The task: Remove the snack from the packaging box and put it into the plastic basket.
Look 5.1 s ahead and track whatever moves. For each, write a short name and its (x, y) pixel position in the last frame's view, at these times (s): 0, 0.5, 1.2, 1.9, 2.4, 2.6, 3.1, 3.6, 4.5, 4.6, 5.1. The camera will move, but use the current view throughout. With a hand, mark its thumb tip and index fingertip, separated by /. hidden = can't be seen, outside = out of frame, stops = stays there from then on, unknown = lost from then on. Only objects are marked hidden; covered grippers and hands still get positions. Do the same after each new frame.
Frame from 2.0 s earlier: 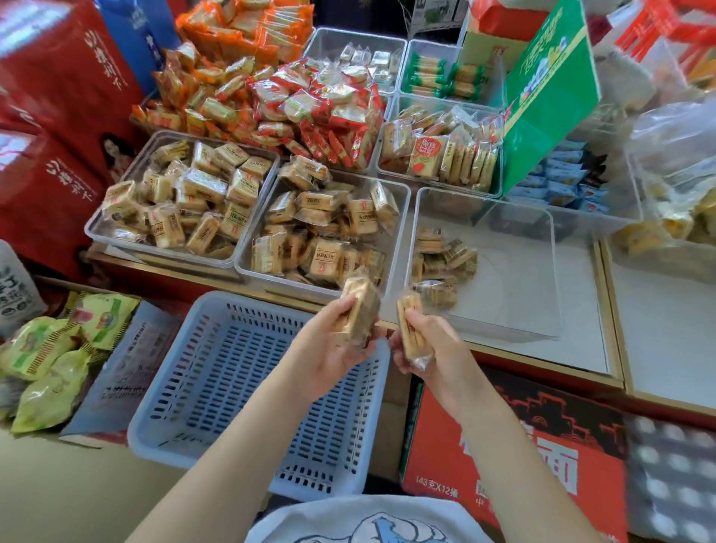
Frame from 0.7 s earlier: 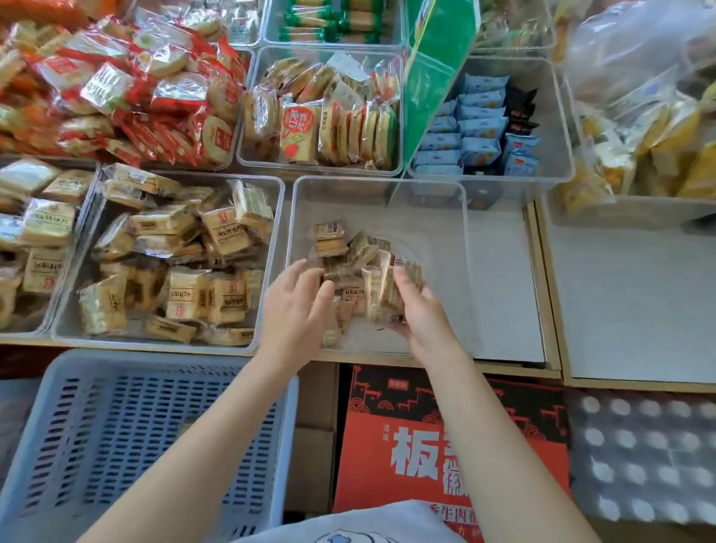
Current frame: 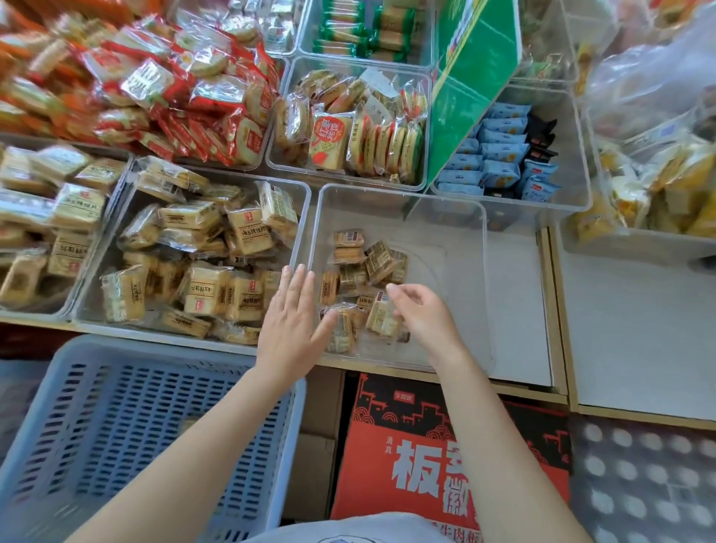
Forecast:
clear-wrapped cracker pack: (205, 291) (209, 287) (205, 274) (227, 409) (261, 481) (273, 483) (318, 490) (326, 417) (342, 468) (340, 467) (337, 453)
clear-wrapped cracker pack: (245, 298) (244, 294) (235, 297) (296, 408) (337, 482) (346, 492) (386, 489) (411, 482) (417, 486) (415, 482) (409, 468)
left hand: (334, 308)/(305, 268) (204, 303)/(178, 277) (183, 276)/(190, 268) (228, 388)/(235, 377) (273, 470)/(277, 446) (295, 457)/(295, 450) (331, 443)/(341, 451) (329, 430)/(306, 400) (370, 482)/(360, 422) (375, 478)/(360, 420) (362, 463)/(350, 425)
right hand: (389, 283)/(389, 288) (218, 282)/(250, 270) (203, 276)/(207, 289) (267, 382)/(266, 388) (287, 451)/(306, 449) (292, 457)/(299, 447) (349, 452)/(358, 461) (383, 434)/(387, 416) (376, 445)/(374, 452) (373, 442)/(373, 446) (377, 422)/(378, 430)

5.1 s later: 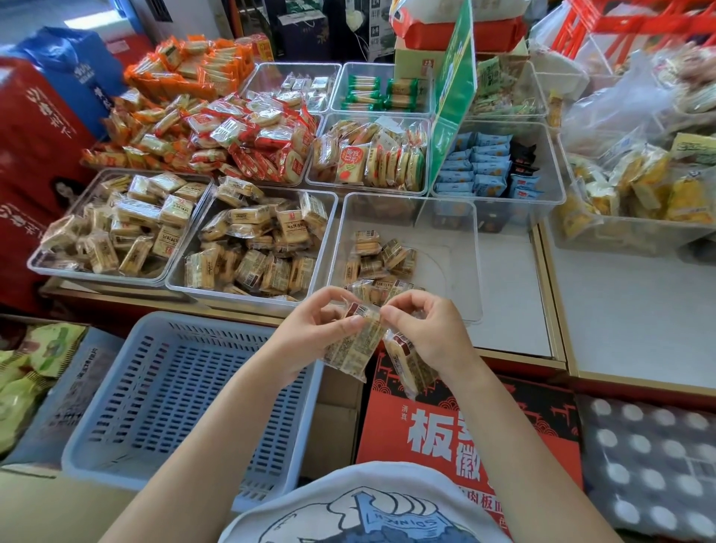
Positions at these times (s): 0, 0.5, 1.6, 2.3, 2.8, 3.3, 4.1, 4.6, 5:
clear-wrapped cracker pack: (355, 339) (360, 343) (376, 337) (378, 342) (393, 337) (357, 326) (342, 310) (360, 287) (371, 275)
clear-wrapped cracker pack: (409, 362) (410, 363) (364, 341) (368, 344) (373, 341) (377, 312) (407, 298) (413, 286) (398, 273)
left hand: (369, 318)/(362, 307) (371, 338)/(366, 315) (383, 316)/(372, 278) (375, 305)/(372, 306) (391, 324)/(383, 302) (357, 304)/(355, 289) (329, 276)/(362, 290) (363, 274)/(363, 277) (372, 266)/(361, 255)
right hand: (381, 308)/(382, 313) (391, 303)/(391, 309) (392, 298)/(391, 304) (388, 297)/(388, 302) (404, 287)/(404, 287) (370, 316)/(384, 295) (414, 286)/(398, 284) (417, 283)/(410, 278) (397, 274)/(409, 271)

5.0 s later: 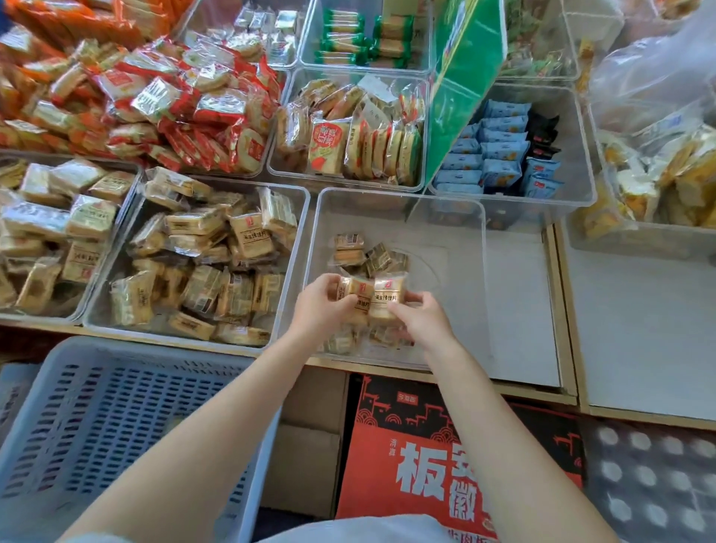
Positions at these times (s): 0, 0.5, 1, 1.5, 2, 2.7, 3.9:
clear-wrapped cracker pack: (235, 296) (235, 296) (235, 296) (227, 293) (212, 301) (197, 292) (258, 337)
clear-wrapped cracker pack: (201, 289) (201, 289) (201, 289) (201, 289) (201, 289) (191, 285) (235, 347)
left hand: (355, 294)/(341, 276) (356, 291)/(350, 280) (200, 318)/(169, 290) (175, 319)/(124, 274) (177, 324)/(122, 274) (176, 324)/(120, 274) (209, 337)/(231, 332)
right hand: (386, 303)/(400, 295) (396, 309)/(402, 307) (228, 292)/(239, 288) (218, 289)/(243, 275) (203, 303)/(234, 282) (176, 288)/(204, 287) (254, 319)/(255, 321)

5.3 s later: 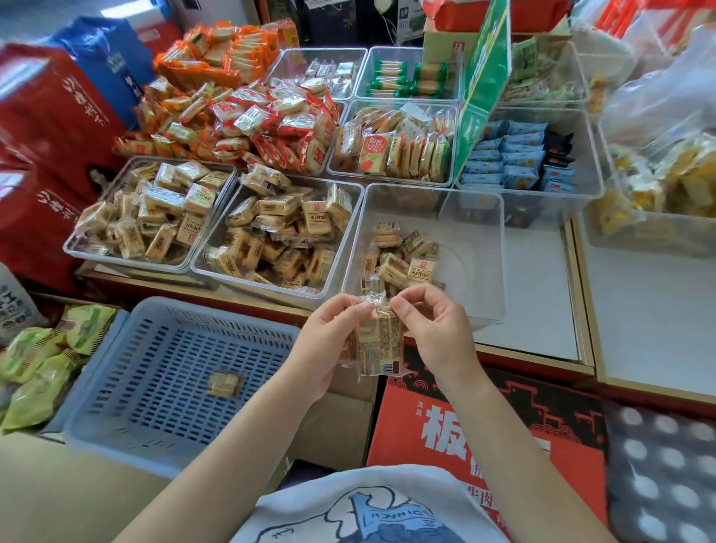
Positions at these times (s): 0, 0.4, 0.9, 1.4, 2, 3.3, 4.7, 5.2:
clear-wrapped cracker pack: (380, 339) (381, 349) (389, 353) (359, 321) (395, 323) (387, 354) (404, 383) (415, 376)
clear-wrapped cracker pack: (364, 341) (361, 354) (371, 361) (346, 340) (345, 325) (349, 331) (356, 362) (368, 356)
left hand: (371, 304)/(372, 317) (369, 310)/(367, 327) (379, 329)/(377, 331) (343, 300)/(343, 306) (344, 319)/(352, 302) (363, 317)/(358, 335) (353, 321)/(356, 327) (372, 351)/(368, 319)
right hand: (395, 297)/(393, 305) (394, 305)/(392, 315) (402, 305)/(401, 318) (374, 332)/(381, 326) (407, 308)/(410, 320) (390, 310)/(386, 315) (376, 321)/(381, 326) (392, 310)/(392, 310)

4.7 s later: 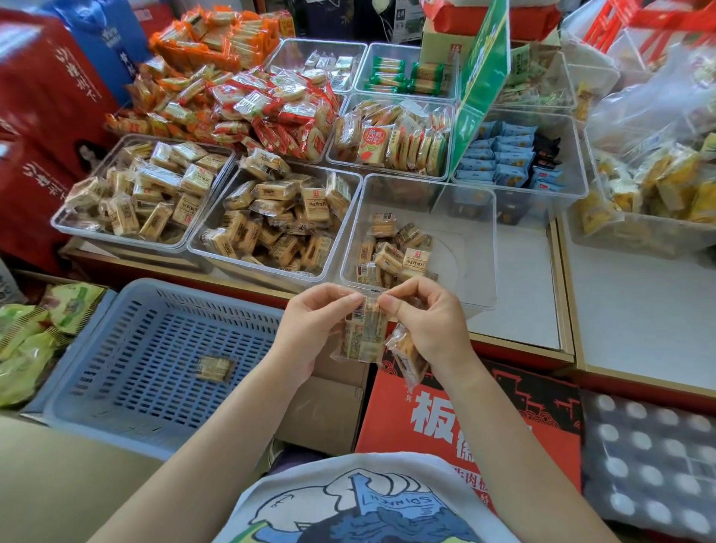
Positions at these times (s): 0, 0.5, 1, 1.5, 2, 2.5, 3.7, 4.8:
clear-wrapped cracker pack: (406, 355) (416, 350) (405, 358) (408, 353) (408, 342) (409, 344) (383, 274) (381, 238)
clear-wrapped cracker pack: (364, 331) (375, 327) (358, 295) (361, 315) (368, 331) (373, 334) (373, 286) (379, 234)
left hand: (358, 296)/(361, 302) (377, 325)/(372, 296) (347, 278)/(334, 277) (372, 312)/(371, 288) (367, 293)/(376, 294) (360, 287)/(367, 289) (364, 249)/(379, 261) (365, 255)/(349, 227)
right hand: (381, 296)/(386, 301) (395, 287)/(396, 287) (374, 299)/(382, 304) (383, 289)/(387, 285) (394, 282)/(394, 286) (391, 284)/(393, 288) (376, 259)/(370, 267) (377, 230)/(392, 223)

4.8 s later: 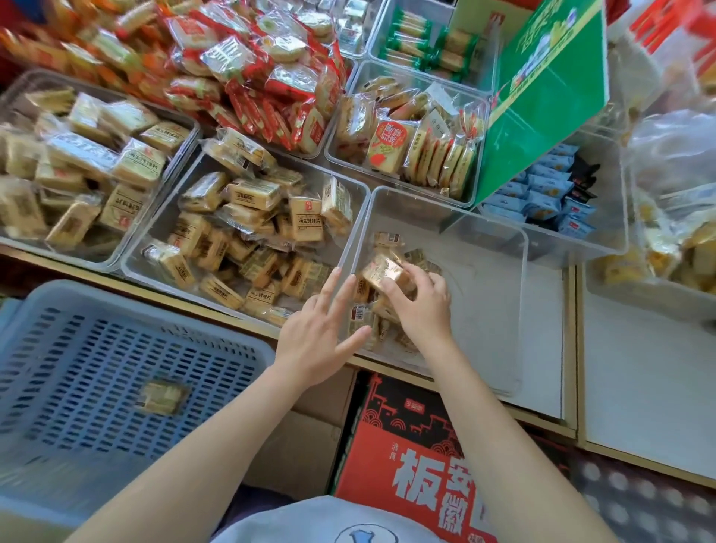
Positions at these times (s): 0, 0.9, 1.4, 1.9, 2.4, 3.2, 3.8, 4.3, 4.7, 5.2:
clear-wrapped cracker pack: (171, 264) (171, 264) (183, 240) (180, 240) (212, 282) (286, 410) (290, 427) (298, 495) (300, 498) (302, 505)
clear-wrapped cracker pack: (189, 234) (189, 234) (194, 228) (178, 254) (190, 293) (260, 412) (224, 423) (229, 465) (239, 482) (217, 397)
left hand: (371, 321)/(351, 270) (183, 290)/(125, 244) (181, 290)/(124, 245) (185, 290)/(118, 242) (199, 308)/(189, 279) (306, 448)/(267, 377) (213, 403)/(234, 377) (241, 447)/(247, 415) (219, 432)/(241, 425) (191, 397)/(191, 372)
right hand: (387, 278)/(403, 263) (154, 275)/(180, 256) (168, 234)/(213, 224) (150, 257)/(189, 229) (195, 291)/(199, 277) (313, 384)/(312, 382) (298, 373)/(288, 382) (252, 424)/(255, 428) (256, 428)/(256, 440) (245, 427)/(254, 411)

